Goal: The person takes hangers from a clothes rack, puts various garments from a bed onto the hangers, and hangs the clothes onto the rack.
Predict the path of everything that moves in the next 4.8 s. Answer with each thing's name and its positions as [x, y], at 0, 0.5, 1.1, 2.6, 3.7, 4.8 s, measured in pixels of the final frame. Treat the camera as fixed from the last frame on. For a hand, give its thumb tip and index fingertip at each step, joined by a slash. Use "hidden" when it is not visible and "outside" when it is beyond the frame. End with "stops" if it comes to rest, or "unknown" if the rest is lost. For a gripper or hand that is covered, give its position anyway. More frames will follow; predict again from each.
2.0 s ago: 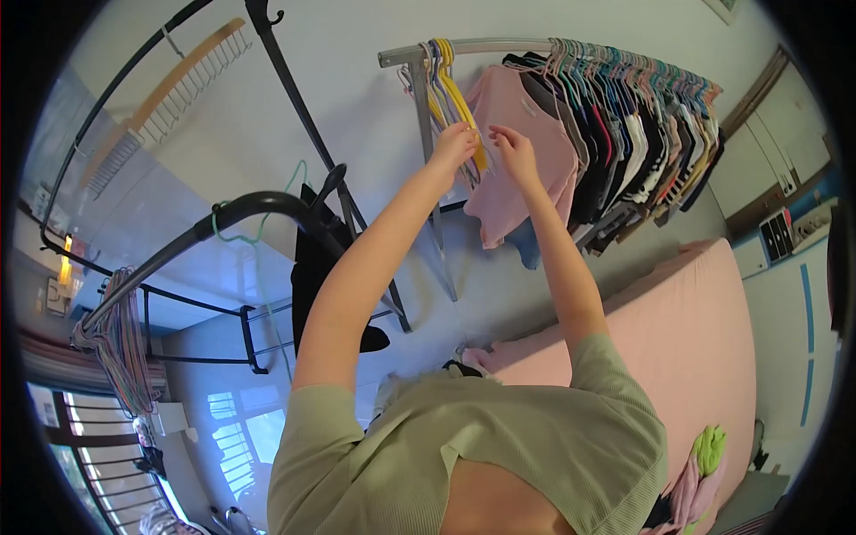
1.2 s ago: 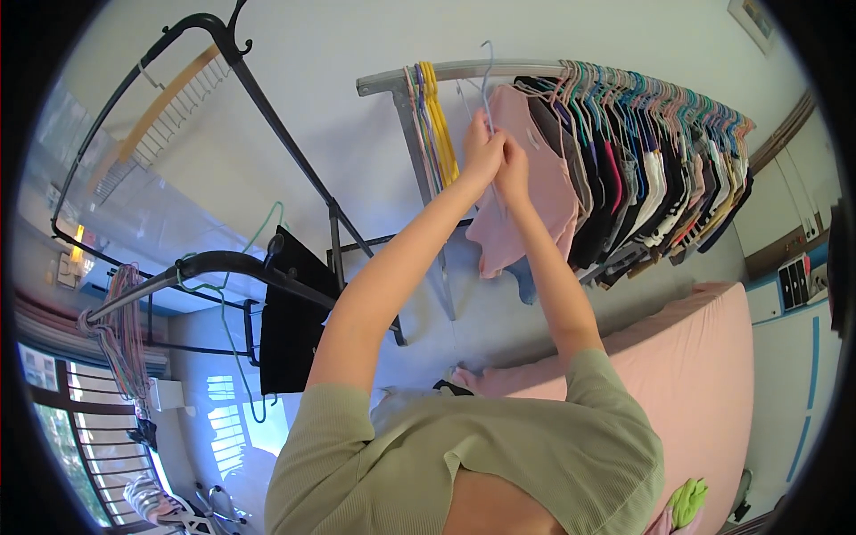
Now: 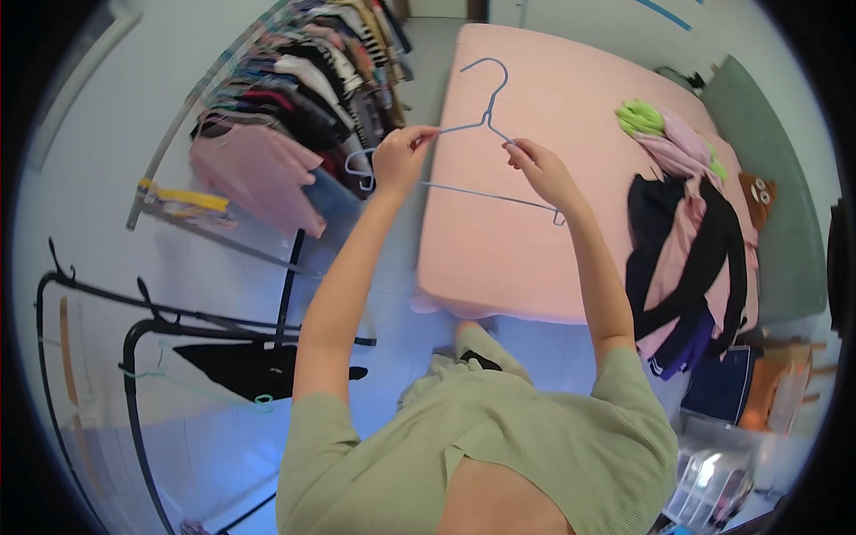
light blue wire hanger: [479, 150] [669, 246] [722, 270] [721, 247] [786, 258] [772, 365]
black pants: [706, 254] [706, 254] [706, 254] [695, 251] [730, 249] [734, 338]
left hand: [432, 137]/[433, 131] [652, 222]/[653, 221] [714, 248]/[716, 247] [706, 193]/[697, 183] [751, 196]/[744, 183] [780, 279]/[775, 273]
right hand: [510, 147]/[507, 147] [675, 230]/[673, 231] [729, 259]/[727, 264] [726, 236]/[726, 231] [805, 265]/[793, 261] [776, 375]/[772, 359]

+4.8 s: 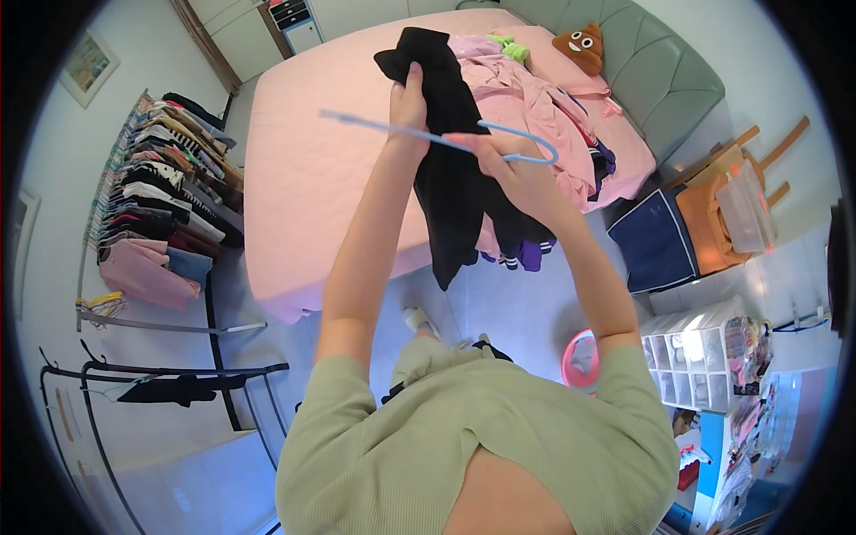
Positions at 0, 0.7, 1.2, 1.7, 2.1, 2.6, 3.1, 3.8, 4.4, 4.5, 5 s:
light blue wire hanger: [448, 140] [425, 169] [324, 196] [295, 205] [289, 181] [267, 137] [307, 169] [278, 188] [302, 143] [306, 132] [322, 113]
black pants: [452, 167] [424, 240] [335, 250] [270, 262] [261, 259] [280, 240] [312, 245] [296, 244] [307, 229] [306, 225] [311, 216]
left hand: [414, 62]/[429, 64] [413, 167]/[413, 151] [308, 217]/[301, 204] [215, 207]/[210, 213] [217, 234]/[191, 219] [217, 204]/[219, 203] [253, 232]/[259, 233] [225, 244]/[230, 251] [249, 263]/[247, 237] [255, 266]/[255, 237] [245, 253]/[254, 231]
right hand: [473, 144]/[457, 136] [422, 129]/[408, 146] [314, 155]/[312, 177] [280, 167]/[283, 190] [275, 132]/[272, 163] [340, 164]/[352, 148] [345, 155]/[340, 152] [394, 144]/[408, 122] [309, 121]/[318, 129] [313, 106]/[322, 116] [332, 81]/[337, 89]

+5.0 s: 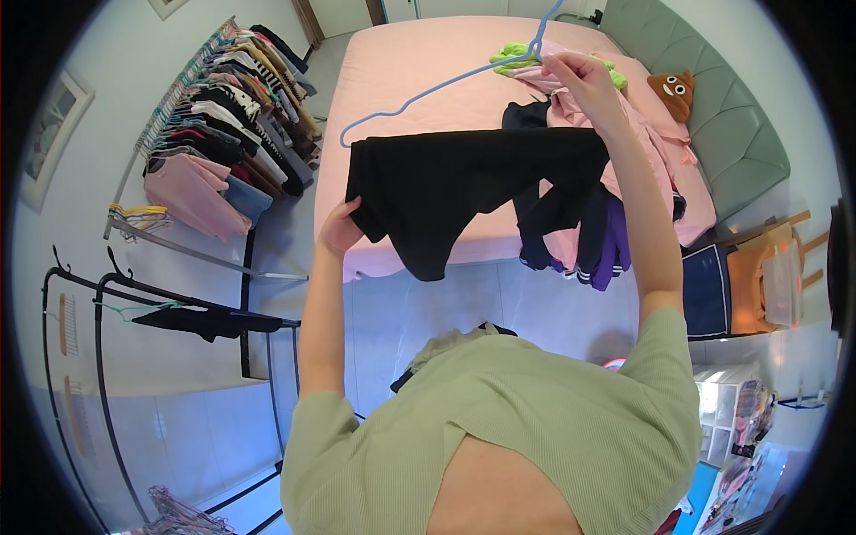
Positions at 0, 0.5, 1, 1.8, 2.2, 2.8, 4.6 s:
light blue wire hanger: [519, 86] [517, 85] [503, 98] [493, 116] [479, 135] [379, 181] [132, 329]
black pants: [468, 178] [468, 188] [474, 182] [470, 203] [470, 213] [414, 229] [184, 340]
left hand: [360, 196]/[371, 176] [376, 228]/[383, 221] [381, 161]/[365, 149] [390, 149]/[390, 149] [411, 158]/[412, 155] [325, 221]/[326, 215] [157, 323]/[145, 322]
right hand: [544, 63]/[537, 70] [544, 60]/[538, 70] [524, 84]/[520, 95] [507, 95]/[507, 99] [489, 118]/[501, 113] [481, 160]/[477, 170] [163, 330]/[162, 331]

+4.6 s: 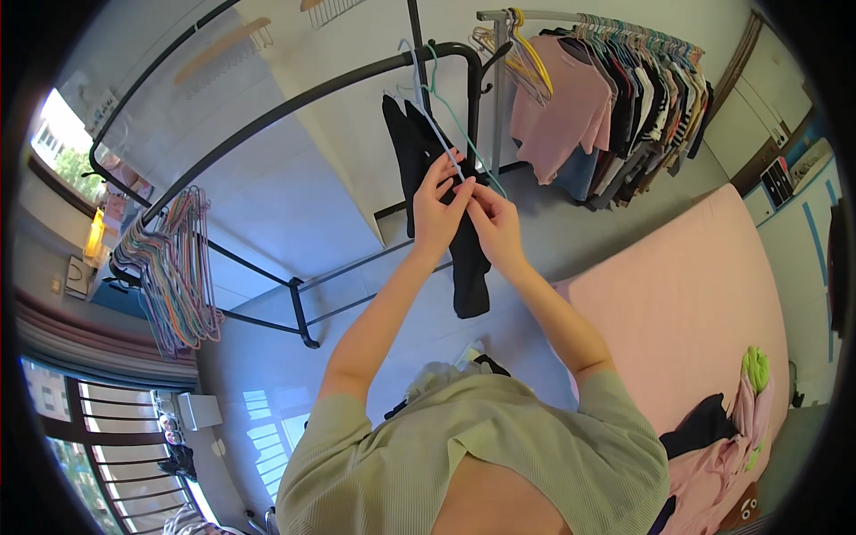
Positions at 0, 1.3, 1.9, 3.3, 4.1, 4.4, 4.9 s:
light blue wire hanger: [439, 134] [445, 114] stops
yellow plastic hanger: [534, 64] [534, 64] [534, 64] [530, 42] [657, 114] [675, 157] [703, 249]
left hand: [472, 181]/[455, 151] [524, 170]/[522, 136] [608, 151]/[600, 132] [545, 62]/[529, 53] [613, 113]/[615, 92] [641, 144]/[645, 127] [672, 220]/[676, 218]
right hand: [467, 196]/[460, 190] [513, 186]/[515, 177] [611, 166]/[608, 153] [537, 60]/[535, 60] [687, 149]/[682, 146] [710, 192]/[702, 187] [721, 279]/[721, 275]

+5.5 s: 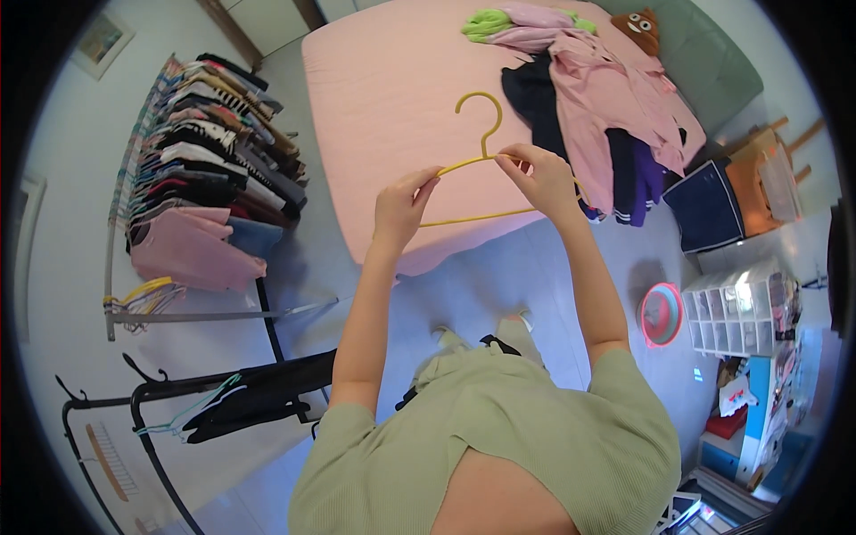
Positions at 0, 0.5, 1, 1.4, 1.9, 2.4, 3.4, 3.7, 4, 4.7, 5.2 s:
yellow plastic hanger: [486, 181] [681, 185] [685, 120] [654, 59] [630, 32] [586, 23] [568, 27] [569, 27] [583, 12] [650, 6] [706, 29]
pink button-up jacket: [609, 107] [609, 107] [609, 107] [609, 107] [601, 104] [606, 99] [591, 112] [592, 110] [589, 92] [620, 81] [644, 74]
left hand: [434, 179]/[437, 169] [616, 177]/[616, 169] [629, 120]/[630, 117] [583, 66]/[585, 64] [557, 67]/[557, 53] [575, 44]/[575, 40] [547, 57]/[546, 70] [551, 50]/[546, 62] [557, 49]/[551, 57] [602, 29]/[600, 26] [648, 17]/[637, 11]
right hand: [499, 159]/[504, 158] [649, 168]/[651, 171] [666, 121]/[667, 129] [654, 72]/[654, 78] [625, 41]/[628, 46] [563, 39]/[562, 42] [574, 40]/[573, 38] [575, 46]/[575, 45] [585, 17]/[581, 19] [656, 27]/[657, 20] [711, 53]/[704, 42]

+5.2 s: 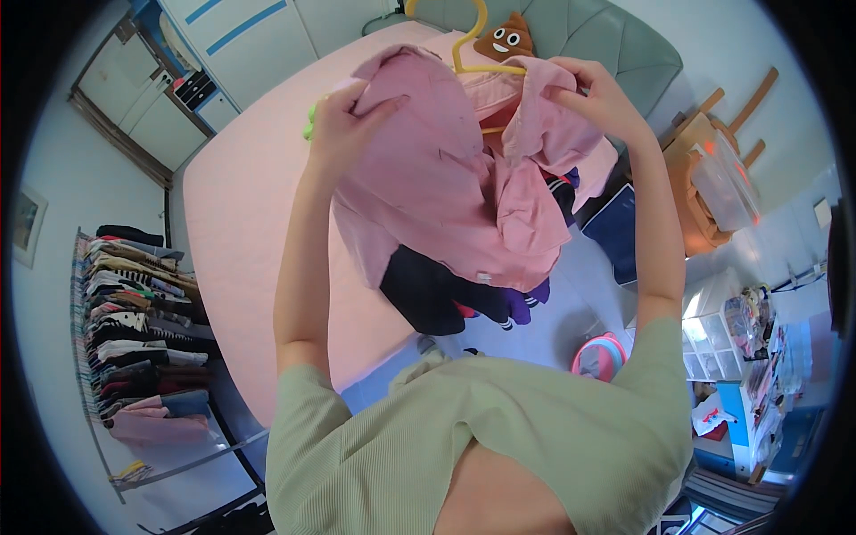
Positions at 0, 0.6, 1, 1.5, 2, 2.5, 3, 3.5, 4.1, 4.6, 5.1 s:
yellow plastic hanger: [475, 91] [539, 238] [519, 412] [406, 528] outside outside outside outside outside outside outside
pink button-up jacket: [455, 174] [544, 320] [515, 461] outside outside outside outside outside outside outside outside
left hand: [393, 107]/[374, 105] [439, 268]/[409, 227] [387, 430]/[361, 409] [329, 526]/[309, 525] outside outside outside outside outside outside outside
right hand: [550, 98]/[534, 79] [621, 231]/[611, 201] [620, 378]/[621, 338] [490, 502]/[472, 485] [353, 513]/[326, 505] outside outside outside outside outside outside

